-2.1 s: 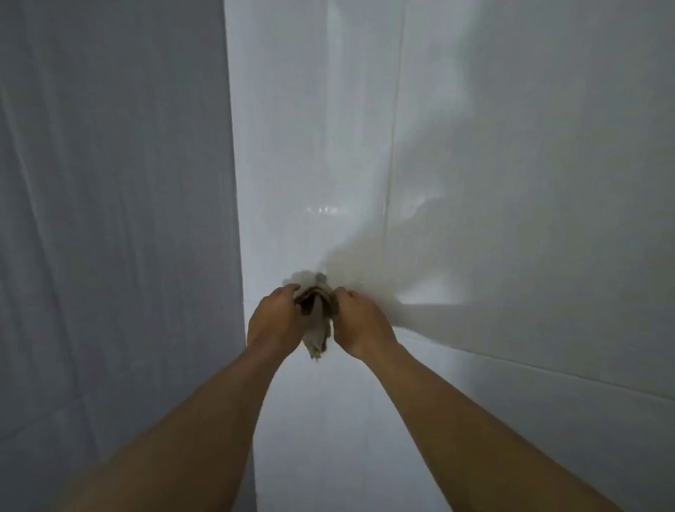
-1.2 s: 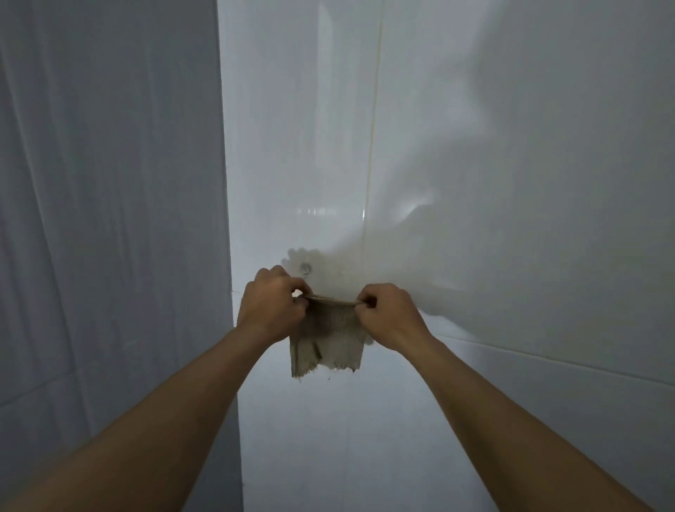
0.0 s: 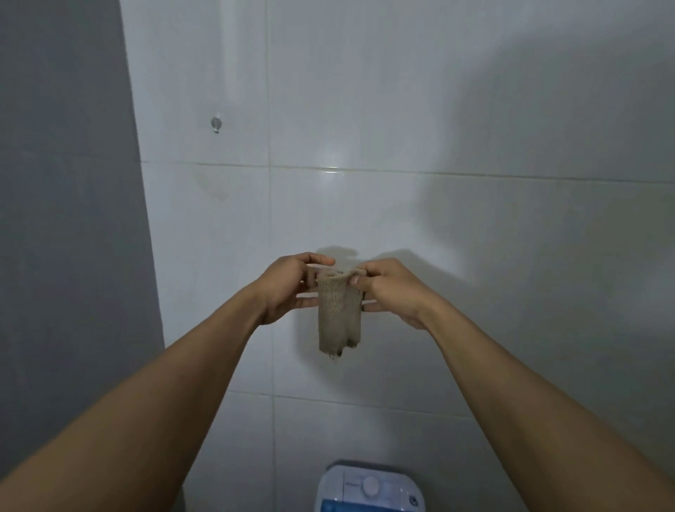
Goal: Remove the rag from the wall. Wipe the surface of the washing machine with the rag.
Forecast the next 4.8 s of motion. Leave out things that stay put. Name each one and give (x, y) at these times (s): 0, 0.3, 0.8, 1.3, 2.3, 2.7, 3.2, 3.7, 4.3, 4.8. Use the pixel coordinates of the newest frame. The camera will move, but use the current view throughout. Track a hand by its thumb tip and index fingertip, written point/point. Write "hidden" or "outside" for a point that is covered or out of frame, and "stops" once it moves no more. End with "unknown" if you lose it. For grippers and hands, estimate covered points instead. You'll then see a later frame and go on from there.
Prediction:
beige rag: (339, 314) (367, 353) (379, 450) outside outside (332, 480) (325, 485) (349, 458) (328, 505) (313, 502)
left hand: (312, 284)/(335, 269) (347, 320)/(351, 315) (357, 419)/(365, 413) (353, 508)/(355, 502) outside outside outside outside outside outside
right hand: (350, 277)/(343, 283) (379, 316)/(370, 317) (386, 437)/(378, 429) outside outside/(346, 498) (340, 496)/(346, 462) (333, 504)/(332, 468) (346, 468)/(358, 452) outside/(335, 482) (327, 508)/(312, 480)

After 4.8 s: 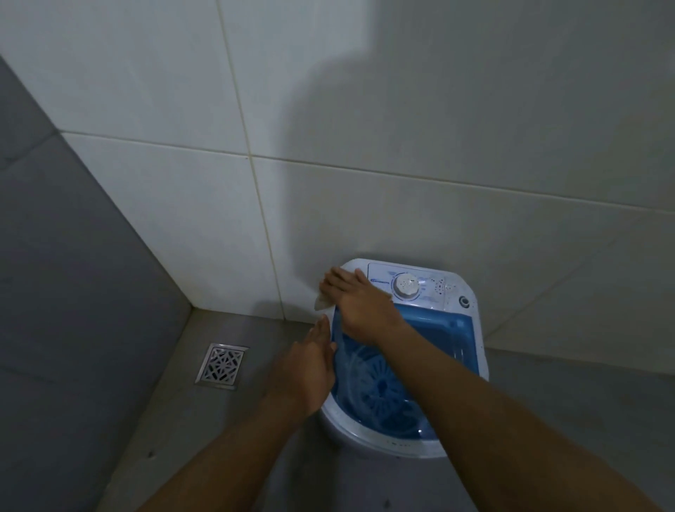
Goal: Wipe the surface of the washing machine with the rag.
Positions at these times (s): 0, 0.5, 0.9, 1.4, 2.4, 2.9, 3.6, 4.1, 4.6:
beige rag: (325, 299) (331, 275) (338, 302) (321, 307) (361, 318) (380, 315) (423, 304) (391, 287) (384, 279)
left hand: (336, 343)/(326, 312) (334, 341)/(327, 309) (336, 339)/(332, 312) (323, 360)/(318, 334) (349, 358)/(344, 333) (351, 347)/(337, 317) (344, 349)/(331, 314) stops
right hand: (344, 307)/(323, 275) (344, 286)/(334, 263) (363, 316)/(340, 274) (345, 316)/(324, 283) (382, 342)/(371, 294) (395, 337)/(402, 291) (439, 336)/(441, 288) (410, 312)/(389, 273) (399, 303)/(386, 273)

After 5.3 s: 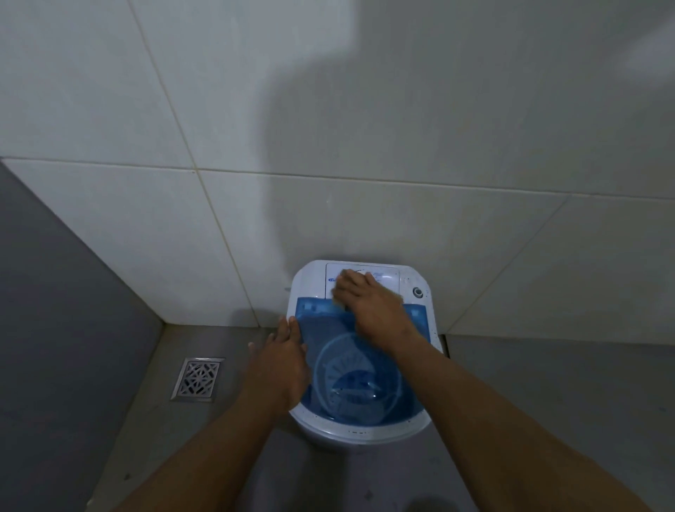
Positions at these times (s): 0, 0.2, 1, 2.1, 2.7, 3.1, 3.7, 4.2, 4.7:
beige rag: (340, 296) (349, 314) (363, 269) (388, 263) (380, 292) (373, 310) (385, 280) (422, 291) (419, 333)
left hand: (308, 344)/(294, 313) (302, 344)/(290, 313) (321, 348)/(308, 315) (306, 345)/(293, 312) (306, 349)/(294, 320) (314, 349)/(306, 311) (317, 347)/(308, 309) stops
right hand: (361, 315)/(335, 283) (368, 332)/(345, 292) (375, 278)/(365, 270) (394, 275)/(408, 263) (395, 327)/(391, 286) (388, 339)/(388, 291) (401, 304)/(402, 267) (434, 307)/(416, 296) (428, 354)/(418, 335)

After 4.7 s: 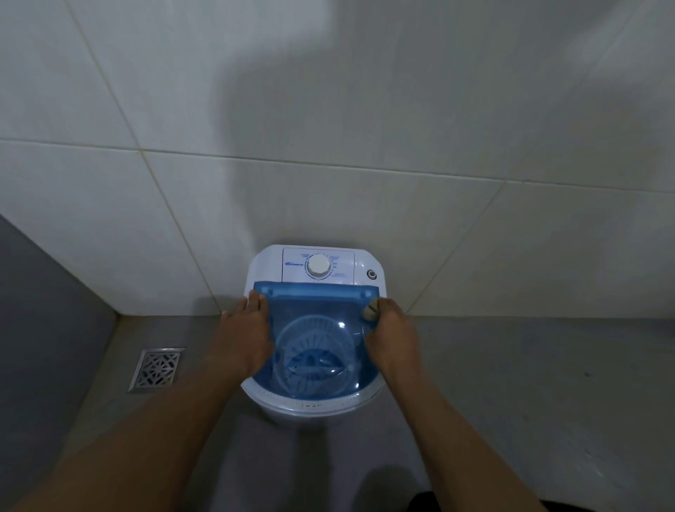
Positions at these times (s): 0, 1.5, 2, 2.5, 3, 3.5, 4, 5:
beige rag: (371, 311) (355, 262) (365, 301) (365, 351) (360, 307) (284, 312) (353, 307) (365, 324)
right hand: (379, 331)/(370, 314) (370, 276)/(360, 259) (376, 322)/(362, 302) (375, 359)/(359, 356) (374, 320)/(366, 301) (296, 330)/(290, 291) (370, 336)/(359, 306) (378, 347)/(375, 316)

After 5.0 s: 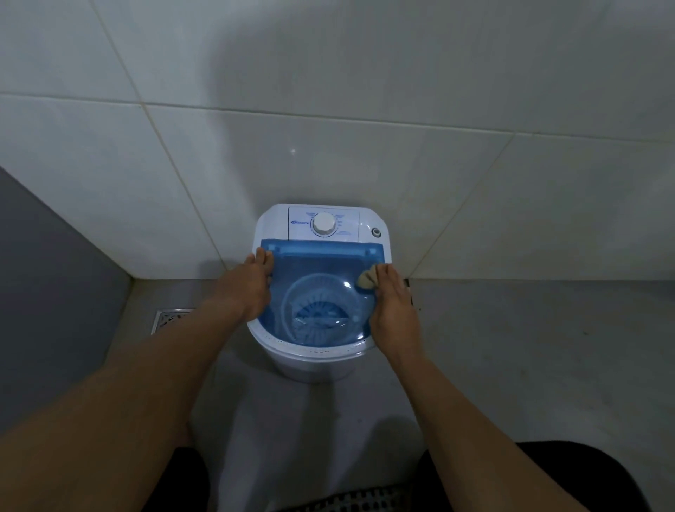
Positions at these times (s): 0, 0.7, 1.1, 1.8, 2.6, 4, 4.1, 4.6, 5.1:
beige rag: (369, 279) (286, 302) (340, 301) (272, 311) (357, 306) (362, 267) (365, 268) (354, 320) (280, 357)
left hand: (268, 278)/(268, 246) (268, 277)/(268, 246) (267, 278)/(268, 246) (266, 270)/(265, 246) (275, 246)/(263, 252) (278, 258)/(266, 246) stops
right hand: (382, 300)/(380, 271) (294, 318)/(291, 277) (363, 320)/(348, 281) (287, 325)/(278, 291) (377, 330)/(366, 288) (377, 288)/(375, 254) (380, 288)/(378, 256) (368, 339)/(366, 303) (305, 372)/(283, 335)

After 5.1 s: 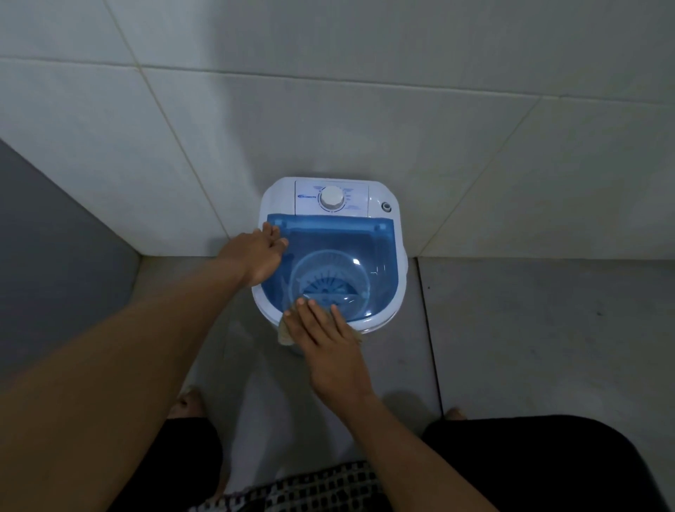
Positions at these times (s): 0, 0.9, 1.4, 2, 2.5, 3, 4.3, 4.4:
beige rag: (288, 333) (373, 274) (291, 292) (236, 291) (241, 285) (262, 321) (348, 255) (309, 262)
left hand: (286, 237)/(274, 223) (285, 234)/(273, 223) (284, 208)/(268, 230) (282, 201)/(272, 231) (287, 200)/(275, 231) (284, 212)/(267, 237) stops
right hand: (314, 348)/(291, 311) (393, 292)/(385, 255) (311, 306)/(301, 278) (250, 298)/(242, 277) (259, 290)/(243, 261) (284, 331)/(265, 299) (354, 282)/(364, 240) (320, 281)/(326, 245)

